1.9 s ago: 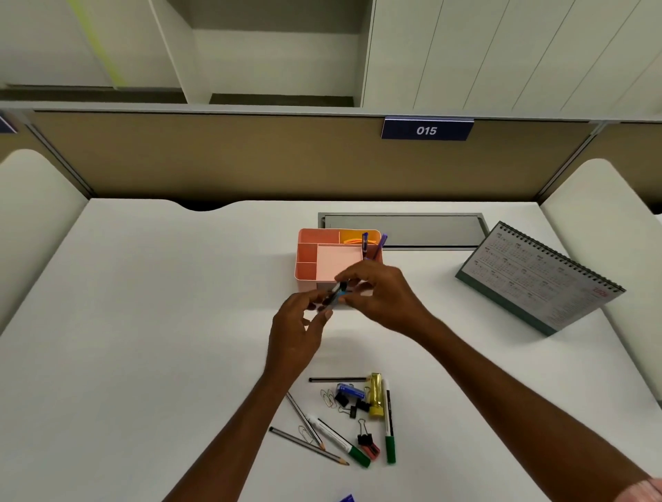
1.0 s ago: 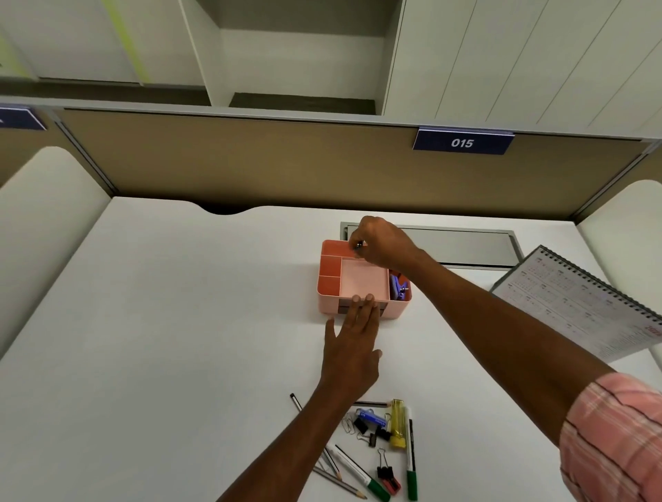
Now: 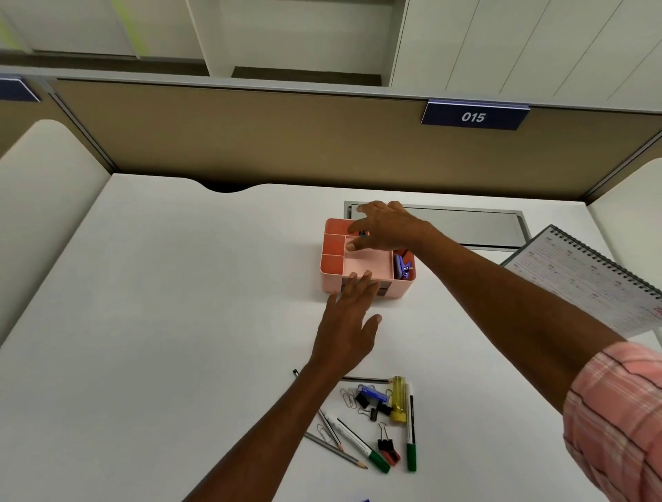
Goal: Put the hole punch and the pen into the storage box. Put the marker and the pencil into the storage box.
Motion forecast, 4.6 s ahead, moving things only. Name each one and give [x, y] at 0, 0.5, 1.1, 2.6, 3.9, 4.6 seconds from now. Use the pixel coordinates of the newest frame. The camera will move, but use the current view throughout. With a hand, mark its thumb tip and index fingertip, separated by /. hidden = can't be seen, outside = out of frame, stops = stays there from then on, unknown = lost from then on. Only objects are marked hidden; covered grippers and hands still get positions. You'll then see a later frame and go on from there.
small dark-blue hole punch: [373, 393] [373, 393] [373, 393] [350, 351] [357, 233] hidden
left hand: [379, 312]/[372, 279] [350, 340]/[350, 319] [316, 409]/[321, 396] [359, 362]/[350, 337] [376, 309]/[363, 263] [359, 313]/[362, 263]
right hand: [349, 246]/[350, 229] [345, 257]/[346, 233] [397, 394]/[386, 377] [365, 348]/[360, 338] [355, 227]/[348, 223] [366, 230]/[347, 226]

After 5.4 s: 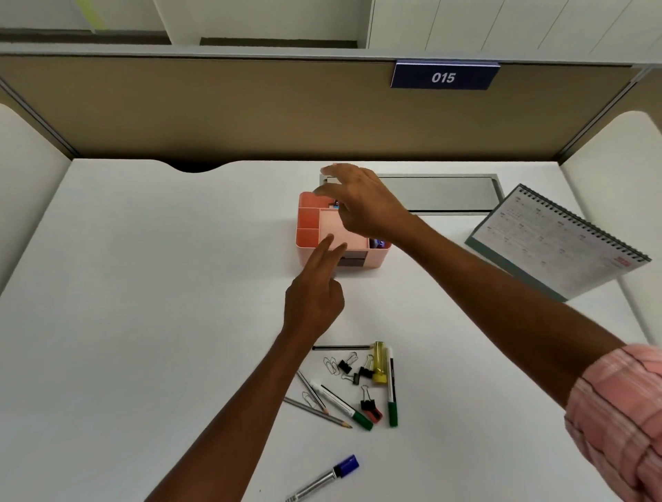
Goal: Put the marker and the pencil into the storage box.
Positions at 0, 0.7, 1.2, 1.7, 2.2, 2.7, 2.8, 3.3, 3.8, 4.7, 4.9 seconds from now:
white marker with green cap: [392, 389] [392, 389] [392, 389] [396, 366] [360, 342] [308, 271] [306, 260] [306, 214] [300, 205] [301, 211] [301, 211]
marker with blue cap: [324, 479] [324, 479] [324, 479] [324, 479] [324, 479] [316, 488] [317, 487] [322, 439] [346, 371] [374, 286] [358, 238]
left hand: [333, 278]/[342, 244] [330, 347]/[333, 334] [328, 356]/[334, 338] [350, 357]/[357, 334] [358, 340]/[361, 304] [311, 260]/[301, 231] [303, 245]/[298, 223] [300, 198]/[295, 184] [298, 196]/[291, 185] [302, 209]/[287, 186] [295, 216]/[278, 196]
right hand: [347, 205]/[319, 191] [401, 334]/[390, 324] [383, 396]/[399, 370] [397, 383]/[400, 364] [372, 331]/[374, 327] [343, 490]/[337, 474] [347, 486]/[341, 475] [341, 446]/[333, 431] [357, 379]/[357, 362] [379, 284]/[378, 267] [363, 230]/[367, 210]

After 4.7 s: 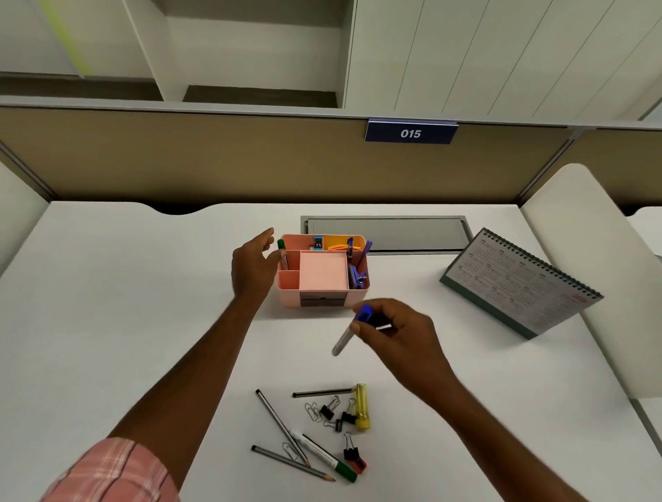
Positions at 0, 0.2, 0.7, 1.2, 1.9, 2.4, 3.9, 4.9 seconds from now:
white marker with green cap: [327, 456] [327, 456] [327, 456] [327, 456] [327, 456] [337, 466] [293, 247] [295, 254]
marker with blue cap: [352, 330] [336, 283] [293, 240] [291, 251] stops
left hand: [283, 252]/[268, 230] [276, 259]/[259, 240] [263, 296]/[251, 284] [265, 309]/[255, 298] [316, 371]/[316, 363] [328, 463]/[335, 443] [284, 365]/[283, 349] [246, 382]/[249, 374]
right hand: [357, 327]/[356, 310] [341, 275]/[343, 256] [291, 227]/[296, 220] [291, 244]/[293, 239] [312, 271]/[317, 252] [358, 319]/[360, 302] [298, 234]/[299, 225] [297, 251]/[300, 242]

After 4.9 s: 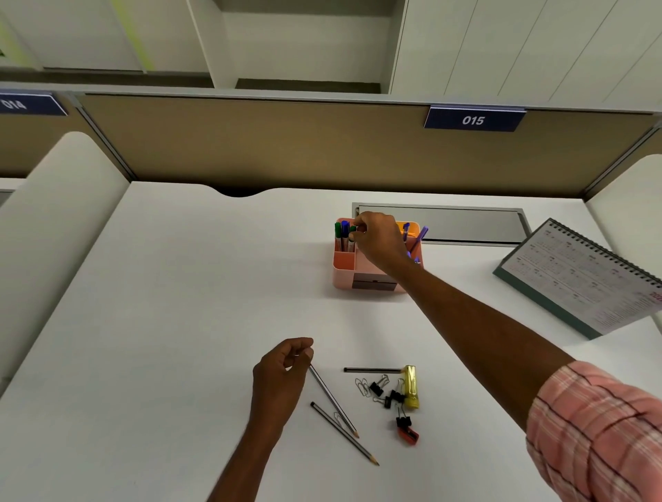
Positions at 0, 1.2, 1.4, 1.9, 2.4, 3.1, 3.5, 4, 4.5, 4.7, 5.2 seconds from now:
grey striped pencil: [332, 398] [343, 417] [346, 420] [347, 422] [336, 358] [350, 255] [347, 249] [340, 252] stops
grey striped pencil: [344, 434] [349, 438] [349, 438] [348, 450] [346, 459] [344, 439] [349, 424] [366, 384] [364, 243] [349, 244] [337, 248]
left hand: [307, 350]/[311, 343] [338, 418]/[343, 409] [333, 417]/[340, 412] [339, 428]/[337, 417] [325, 361]/[340, 342] [334, 232]/[326, 225] [341, 229]/[337, 226] [338, 237]/[334, 232] [335, 246]/[325, 234] [325, 256]/[319, 244] [312, 294]/[313, 284]
right hand: [355, 233]/[358, 225] [368, 441]/[367, 443] [365, 453]/[365, 443] [375, 484]/[377, 478] [373, 474]/[374, 471] [369, 460]/[372, 454] [377, 441]/[379, 436] [381, 378]/[377, 371] [374, 227]/[370, 223] [356, 222]/[352, 220] [344, 238]/[340, 241]

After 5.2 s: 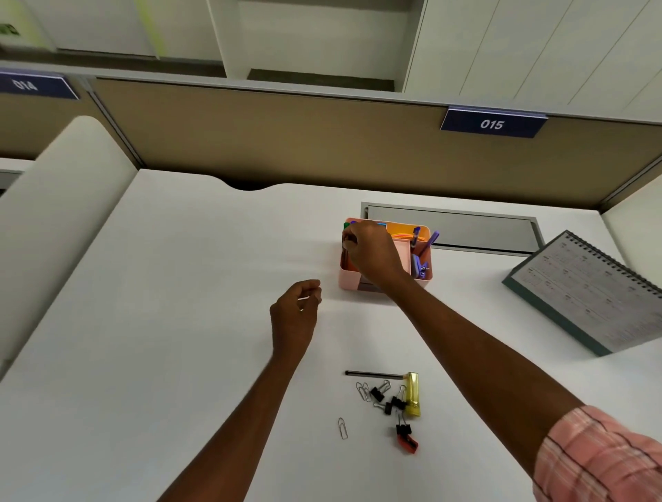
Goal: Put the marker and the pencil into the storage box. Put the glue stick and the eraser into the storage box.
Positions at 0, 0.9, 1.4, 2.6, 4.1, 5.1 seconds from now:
dark striped pencil: [374, 375] [374, 375] [381, 381] [388, 323] [346, 256] [345, 251]
left hand: [317, 294]/[319, 284] [358, 371]/[357, 361] [362, 373]/[364, 368] [369, 346]/[373, 339] [341, 356]/[347, 358] [369, 384]/[376, 376]
right hand: [353, 239]/[348, 242] [375, 252]/[373, 244] [414, 331]/[413, 321] [408, 315]/[405, 310] [350, 252]/[348, 247] [408, 400]/[408, 366]

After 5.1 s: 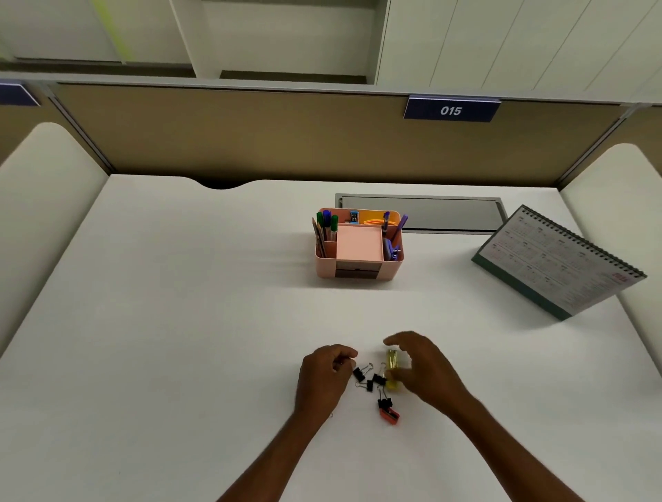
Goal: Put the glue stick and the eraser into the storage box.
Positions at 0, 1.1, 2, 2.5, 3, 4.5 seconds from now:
yellow glue stick: [392, 370] [365, 285] [343, 237] stops
small red and black eraser: [389, 415] [389, 415] [389, 415] [389, 415] [389, 415] [378, 358]
left hand: [349, 363]/[355, 355] [352, 287]/[356, 285] [334, 239]/[339, 251] [327, 256]/[332, 248] [369, 354]/[373, 347] [377, 346]/[378, 343]
right hand: [388, 374]/[386, 343] [363, 297]/[361, 276] [344, 244]/[343, 231] [341, 246]/[348, 221] [374, 314]/[373, 298] [386, 367]/[381, 346]

